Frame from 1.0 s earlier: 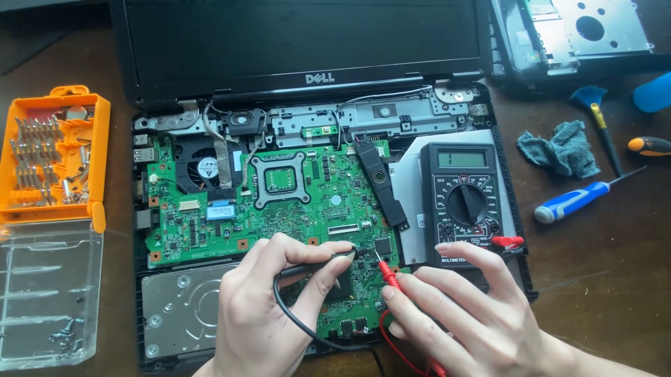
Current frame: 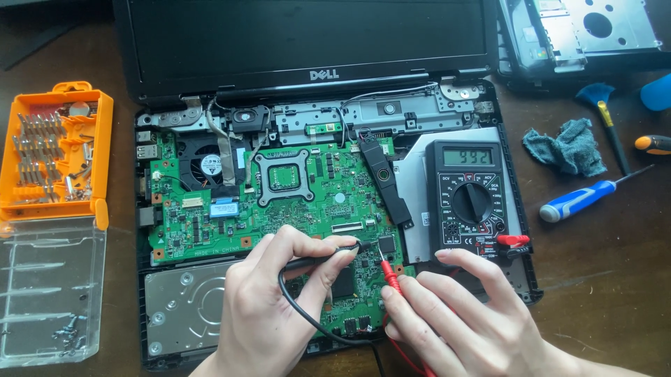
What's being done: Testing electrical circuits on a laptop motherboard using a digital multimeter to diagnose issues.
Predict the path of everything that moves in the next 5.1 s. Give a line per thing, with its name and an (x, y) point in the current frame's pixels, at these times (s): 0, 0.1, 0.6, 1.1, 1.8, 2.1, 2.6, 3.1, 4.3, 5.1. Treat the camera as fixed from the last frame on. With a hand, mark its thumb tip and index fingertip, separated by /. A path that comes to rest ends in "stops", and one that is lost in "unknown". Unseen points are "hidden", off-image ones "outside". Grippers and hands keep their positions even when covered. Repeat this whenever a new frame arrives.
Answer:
black multimeter probe with lead: (315, 260) (315, 259) (315, 260) (315, 261) (317, 257) (316, 255) (316, 243) (319, 229) (321, 227) (369, 230)
red multimeter probe with lead: (397, 286) (397, 286) (398, 287) (398, 288) (439, 271) (439, 271) (441, 262) (443, 260) (445, 261) (466, 291)
left hand: (345, 257)/(333, 254) (343, 257)/(332, 253) (345, 257)/(332, 256) (345, 259)/(333, 255) (349, 252)/(335, 256) (348, 251)/(337, 252) (345, 236)/(332, 243) (351, 233)/(338, 235) (352, 230)/(338, 234) (394, 235)/(381, 233)
right hand: (387, 325)/(385, 293) (386, 323)/(386, 295) (386, 322)/(386, 294) (389, 319)/(386, 291) (433, 281)/(417, 262) (435, 277)/(419, 259) (439, 265)/(417, 252) (443, 266)/(420, 253) (444, 268)/(420, 251) (462, 295)/(442, 276)

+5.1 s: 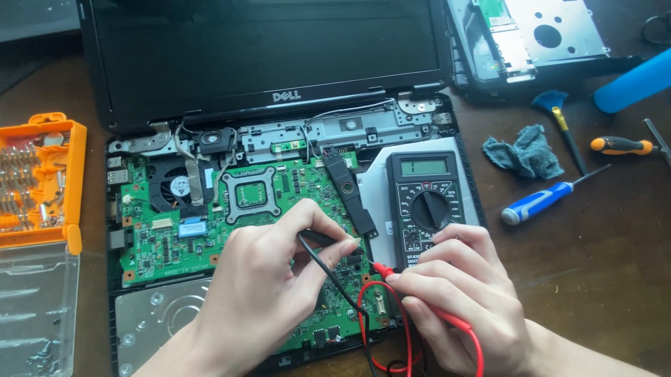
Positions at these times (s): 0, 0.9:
black multimeter probe with lead: (327, 242) (414, 315)
red multimeter probe with lead: (416, 296) (436, 329)
left hand: (351, 245)/(339, 245) (388, 253)/(385, 282)

